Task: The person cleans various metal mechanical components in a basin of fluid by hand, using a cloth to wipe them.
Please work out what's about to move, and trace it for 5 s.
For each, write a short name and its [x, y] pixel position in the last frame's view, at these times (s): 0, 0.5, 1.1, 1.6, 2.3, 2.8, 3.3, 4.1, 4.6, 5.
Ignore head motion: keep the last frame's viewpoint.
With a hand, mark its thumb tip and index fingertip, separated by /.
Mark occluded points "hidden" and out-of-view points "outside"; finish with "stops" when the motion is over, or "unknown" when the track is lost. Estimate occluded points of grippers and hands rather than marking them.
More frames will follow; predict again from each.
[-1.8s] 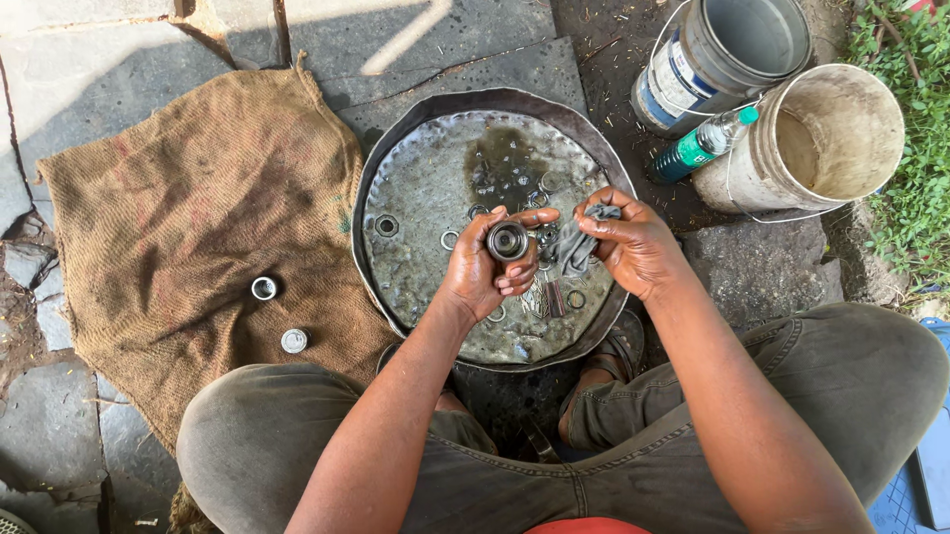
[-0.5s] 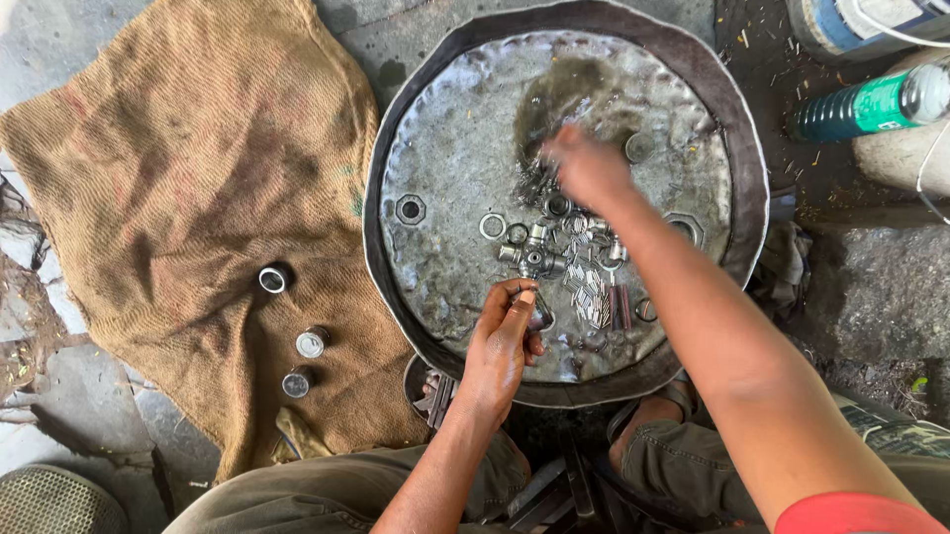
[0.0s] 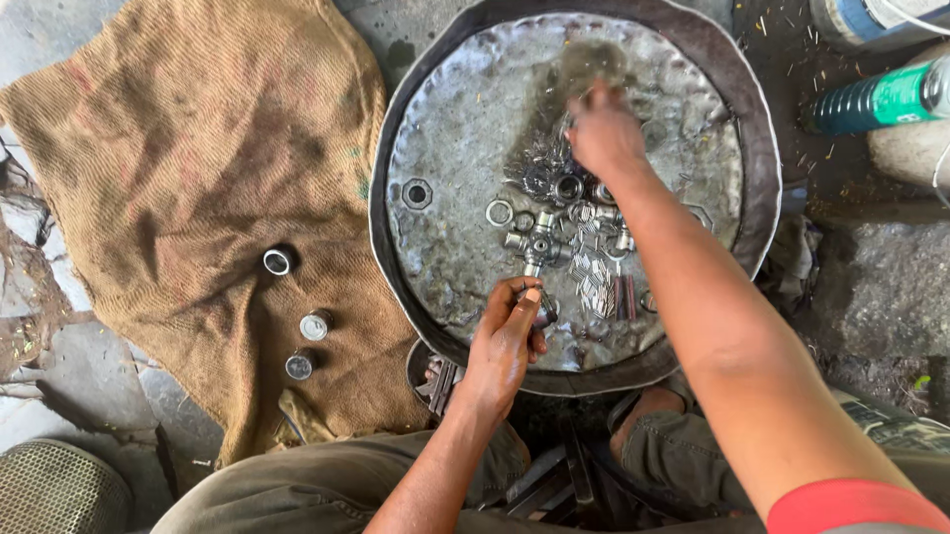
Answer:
grey wiping cloth: [582, 104] [588, 163] [650, 382] [672, 411] hidden hidden [649, 373] [681, 348] [687, 340] hidden
steel bearing cup: [542, 309] [528, 289] [584, 279] [589, 297] [588, 293] [585, 298] [602, 285] [601, 278] [605, 272] [590, 269]
left hand: [530, 297]/[539, 290] [519, 286]/[526, 282] [593, 307]/[602, 305] [618, 341]/[614, 339] [628, 387]/[638, 312] [630, 360]/[635, 328] [600, 312]/[622, 332] [605, 317]/[626, 332] [646, 363]/[630, 334] [637, 385]/[606, 316]
right hand: [566, 135]/[580, 99] [580, 161]/[576, 148] [668, 398]/[623, 387] [693, 418]/[639, 405] [689, 443]/[666, 455] [697, 424]/[666, 433] [616, 392]/[633, 327] [642, 378]/[625, 320] [650, 361]/[628, 308] [664, 344]/[652, 298]

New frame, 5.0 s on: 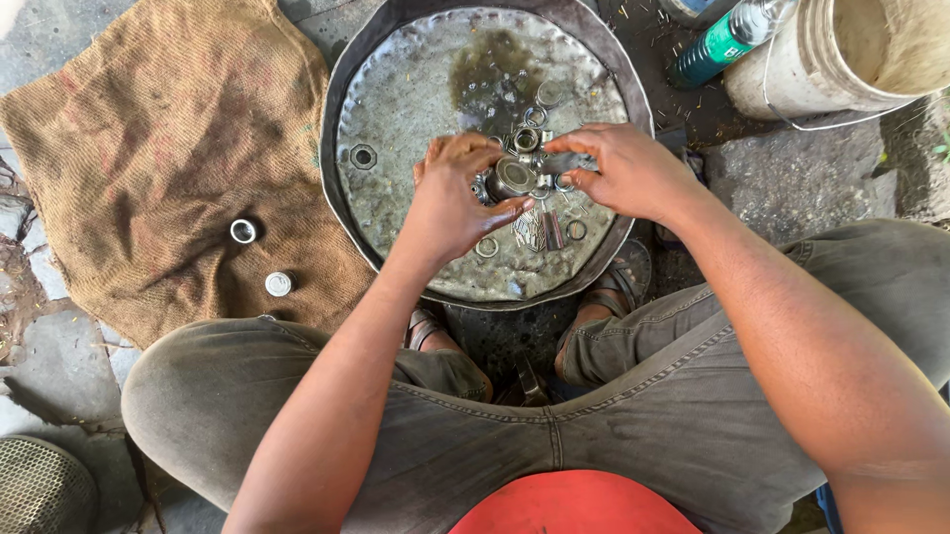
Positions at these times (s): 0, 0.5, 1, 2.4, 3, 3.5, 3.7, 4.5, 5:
grey wiping cloth: hidden hidden hidden hidden hidden hidden hidden [492, 132] [526, 59]
steel bearing cup: [512, 178] [465, 197] [441, 195] [246, 236] stops
steel bearing cup: [487, 142] [487, 142] [487, 142] [487, 142] [487, 142] [487, 142] [487, 142] [458, 146] [483, 150]
left hand: [532, 211]/[500, 158] [484, 220]/[456, 182] [449, 225]/[423, 202] unknown
right hand: [554, 185]/[540, 149] [571, 185]/[551, 158] [561, 199]/[538, 173] [563, 195]/[543, 172] [636, 122]/[629, 97] [591, 121]/[585, 109] [546, 139]/[542, 129] [479, 138]/[470, 133] [520, 80]/[523, 52]

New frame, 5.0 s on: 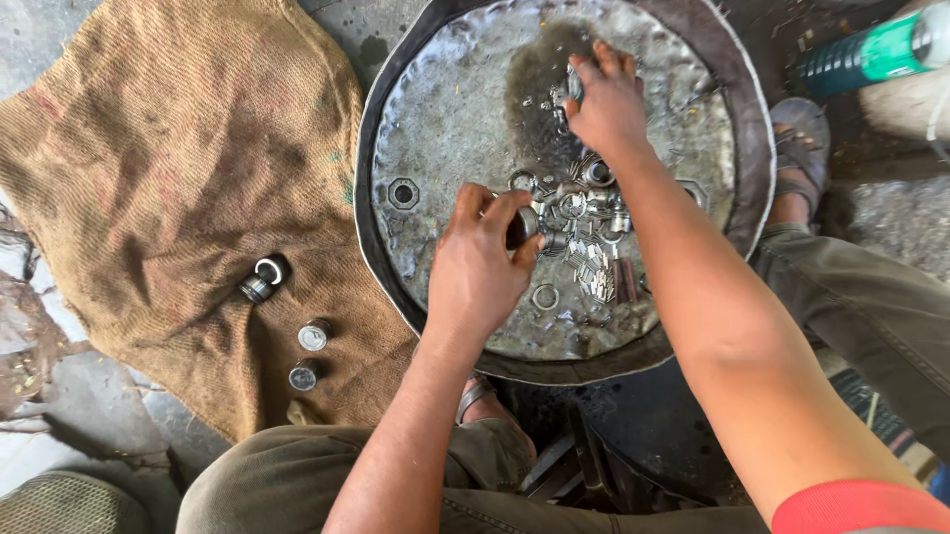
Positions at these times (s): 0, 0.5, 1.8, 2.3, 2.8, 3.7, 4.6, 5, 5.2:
grey wiping cloth: [574, 85] [588, 84] [609, 467] [677, 422] [615, 380] [628, 345] [605, 392] [640, 378] [618, 403]
steel bearing cup: [520, 227] [527, 237] [573, 322] [586, 290] [591, 320] hidden [600, 328] [606, 329] [609, 329]
left hand: [537, 246]/[523, 197] [546, 250]/[532, 204] [557, 342]/[585, 381] [564, 299]/[605, 327] [581, 303]/[615, 334] [608, 336]/[614, 320] [623, 334]/[642, 308] [638, 382]/[655, 323] [631, 344]/[638, 321]
right hand: [566, 111]/[571, 76] [577, 123]/[566, 75] [618, 482]/[610, 452] [746, 438]/[734, 414] [630, 402]/[627, 371] [645, 367]/[661, 344] [652, 392]/[667, 363] [663, 366]/[671, 352] [660, 387]/[681, 375]

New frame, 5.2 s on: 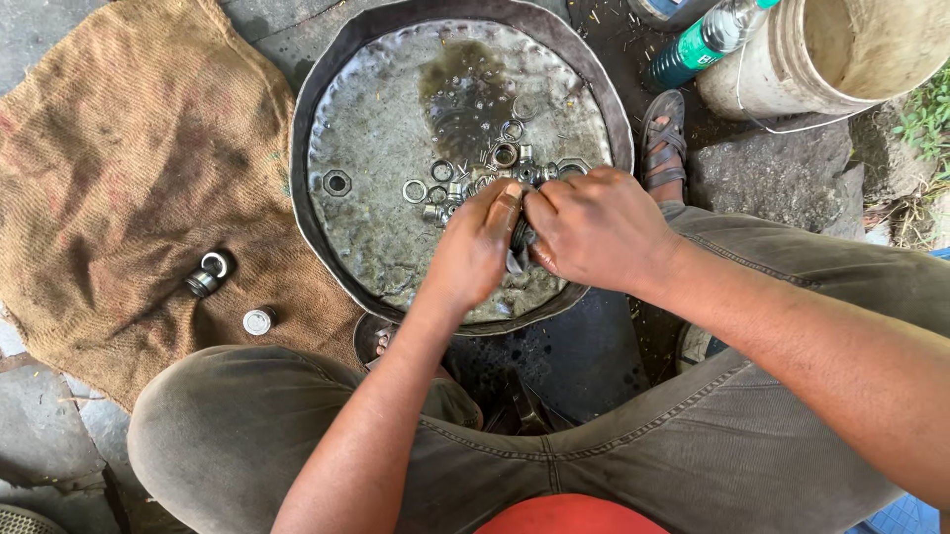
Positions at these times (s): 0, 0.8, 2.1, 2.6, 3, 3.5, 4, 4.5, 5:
grey wiping cloth: [518, 249] [537, 233] [527, 245] [583, 177] [511, 220] [514, 227] [518, 203] [501, 196] [502, 196]
steel bearing cup: [521, 233] hidden hidden [492, 220] [489, 225] [494, 226] [492, 224] [480, 215] [494, 225]
left hand: [513, 182]/[526, 187] [517, 190]/[528, 163] [511, 201]/[527, 182] [461, 179]/[517, 192] [461, 186]/[503, 193] [472, 192]/[504, 208] [471, 189]/[503, 204] [458, 182]/[492, 204] [469, 186]/[499, 221]
right hand: [546, 233]/[557, 215] [553, 221]/[555, 205] [535, 233]/[552, 252] [613, 181]/[593, 146] [539, 237]/[517, 219] [526, 252]/[505, 231] [532, 257]/[502, 229] [530, 245]/[491, 227] [525, 244]/[494, 236]

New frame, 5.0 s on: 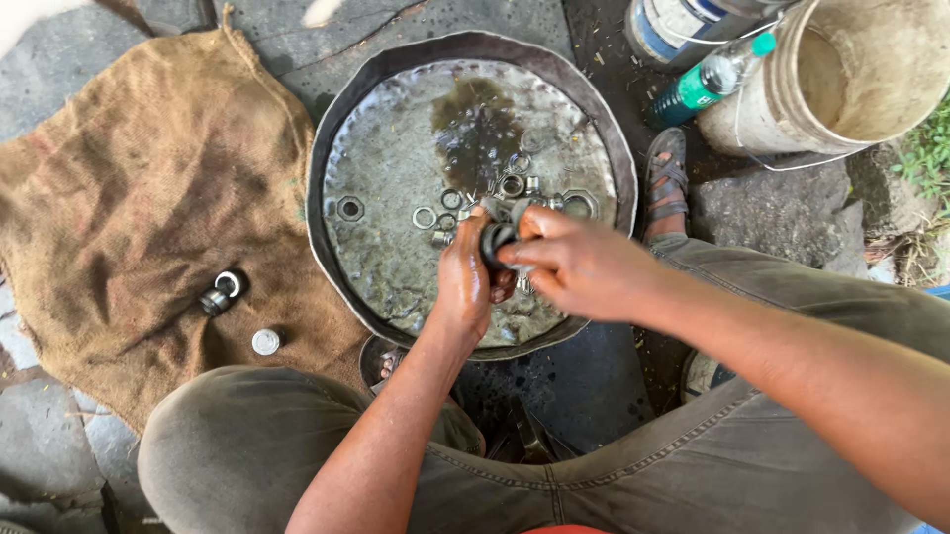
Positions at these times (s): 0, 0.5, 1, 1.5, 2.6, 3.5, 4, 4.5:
grey wiping cloth: [506, 217] [504, 217] [525, 243] [529, 249] [538, 245] [570, 233] [563, 224] [560, 222]
steel bearing cup: [497, 245] [504, 257] [516, 256] [521, 259] [526, 269] [514, 256] [524, 260] [515, 242]
left hand: [474, 207]/[502, 241] [479, 212]/[508, 241] [496, 214]/[519, 252] [504, 216]/[520, 258] [511, 228]/[522, 204] [504, 215]/[529, 217] [517, 217]/[520, 240] [496, 211]/[521, 218]
right hand: [527, 264]/[498, 255] [528, 269]/[495, 238] [529, 251]/[526, 231] [532, 258]/[531, 232] [539, 258]/[534, 232] [580, 219]/[547, 208] [575, 230]/[559, 217] [569, 217]/[557, 194]

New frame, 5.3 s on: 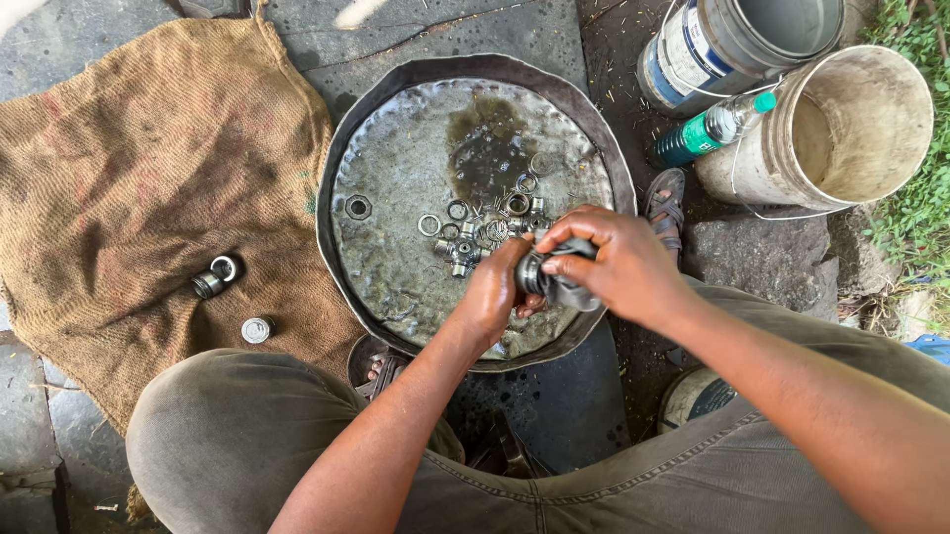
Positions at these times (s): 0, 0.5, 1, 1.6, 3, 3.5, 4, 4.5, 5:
steel bearing cup: [533, 273] [541, 283] [540, 291] [535, 277] [544, 280] [547, 276] [546, 281] stops
left hand: [522, 235]/[545, 258] [528, 221]/[539, 269] [535, 228]/[542, 276] [520, 233]/[549, 243] [532, 236]/[551, 222] [534, 234]/[549, 221] [535, 234]/[551, 243] [538, 227]/[553, 232] [533, 232]/[547, 229]
right hand: [546, 272]/[545, 250] [554, 271]/[552, 258] [553, 289]/[548, 275] [549, 276]/[556, 253] [555, 276]/[565, 252] [557, 273]/[565, 250] [555, 271]/[561, 255] [554, 276]/[565, 258] [557, 279]/[558, 266]

